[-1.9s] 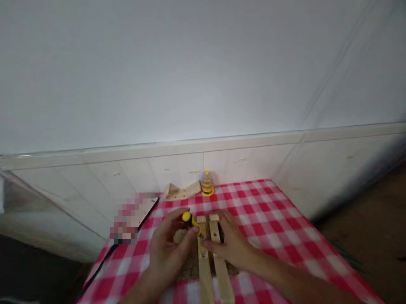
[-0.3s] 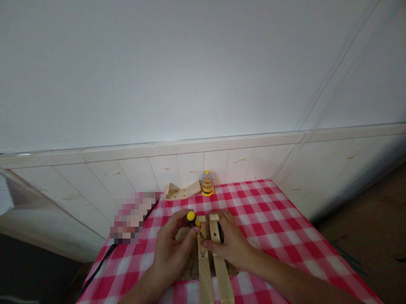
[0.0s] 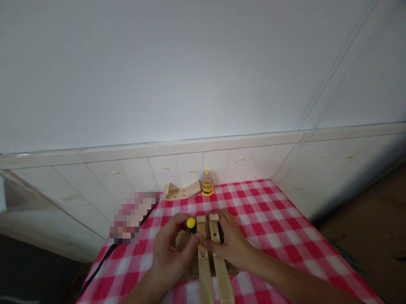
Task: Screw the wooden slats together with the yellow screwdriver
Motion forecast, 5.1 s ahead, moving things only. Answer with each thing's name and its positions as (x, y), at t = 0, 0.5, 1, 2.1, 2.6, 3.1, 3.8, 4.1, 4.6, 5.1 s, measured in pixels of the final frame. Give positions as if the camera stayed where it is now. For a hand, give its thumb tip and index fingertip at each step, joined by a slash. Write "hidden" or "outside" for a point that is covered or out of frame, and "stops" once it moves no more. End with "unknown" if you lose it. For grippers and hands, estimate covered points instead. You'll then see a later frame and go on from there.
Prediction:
left hand: (195, 230)/(191, 221) (201, 236)/(192, 228) (201, 235)/(190, 229) (202, 237)/(196, 231) (195, 225)/(189, 219) (196, 225)/(192, 214) (194, 226)/(194, 209) (193, 226)/(190, 212) (197, 234)/(194, 223) (196, 237)/(198, 219)

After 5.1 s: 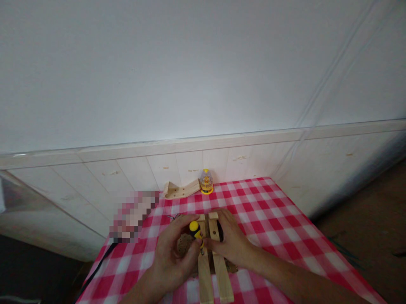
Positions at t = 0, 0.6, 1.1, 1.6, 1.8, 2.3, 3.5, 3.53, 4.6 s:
yellow and black screwdriver: (197, 232) (197, 235) (197, 236) (189, 222) (190, 221) (192, 222) (195, 221) (194, 221) (194, 229)
left hand: (195, 235)/(197, 218) (197, 237)/(200, 222) (197, 238)/(203, 224) (189, 222)/(184, 208) (191, 222)/(187, 208) (192, 224)/(190, 209) (191, 224)/(190, 208) (191, 224)/(190, 208) (195, 228)/(188, 217)

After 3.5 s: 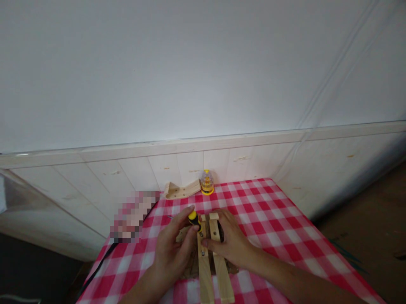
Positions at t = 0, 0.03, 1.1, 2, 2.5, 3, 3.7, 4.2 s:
yellow and black screwdriver: (195, 221) (194, 221) (194, 229) (197, 238) (196, 237) (196, 230) (193, 221) (195, 222)
left hand: (192, 224)/(191, 208) (192, 225)/(190, 208) (196, 228)/(189, 217) (198, 241)/(192, 229) (194, 240)/(192, 227) (195, 233)/(192, 218) (192, 223)/(188, 212) (191, 224)/(192, 209)

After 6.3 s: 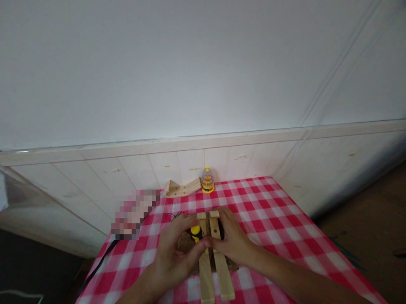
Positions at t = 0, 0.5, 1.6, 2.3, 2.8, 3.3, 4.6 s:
yellow and black screwdriver: (197, 235) (199, 236) (194, 221) (196, 220) (197, 230) (196, 230) (192, 219)
left hand: (205, 238)/(198, 224) (201, 239)/(205, 222) (195, 223)/(191, 206) (193, 223)/(189, 204) (198, 232)/(194, 217) (196, 231)/(194, 217) (193, 220)/(186, 208)

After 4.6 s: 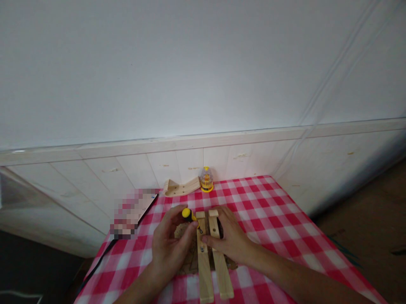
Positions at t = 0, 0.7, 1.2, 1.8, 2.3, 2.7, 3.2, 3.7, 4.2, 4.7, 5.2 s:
yellow and black screwdriver: (191, 218) (194, 218) (194, 219) (196, 227) (194, 227) (194, 232) (197, 234) (188, 220) (191, 218) stops
left hand: (192, 219)/(184, 207) (193, 221)/(190, 208) (191, 221)/(191, 204) (195, 229)/(190, 215) (196, 228)/(189, 217) (195, 236)/(188, 222) (192, 239)/(192, 221) (188, 222)/(181, 210) (191, 220)/(184, 209) (194, 221)/(186, 211) (192, 222)/(190, 211)

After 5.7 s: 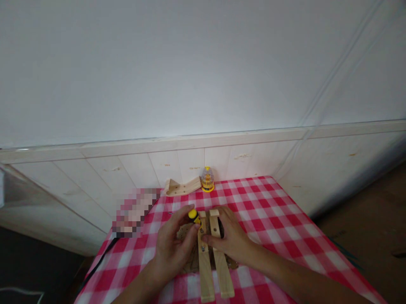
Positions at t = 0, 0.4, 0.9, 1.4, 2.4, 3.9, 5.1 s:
yellow and black screwdriver: (195, 219) (195, 217) (195, 219) (195, 220) (198, 231) (194, 220) (194, 220)
left hand: (194, 222)/(192, 208) (194, 222)/(191, 209) (194, 221)/(192, 211) (193, 221)/(192, 210) (198, 235)/(195, 221) (195, 222)/(192, 210) (194, 222)/(192, 208)

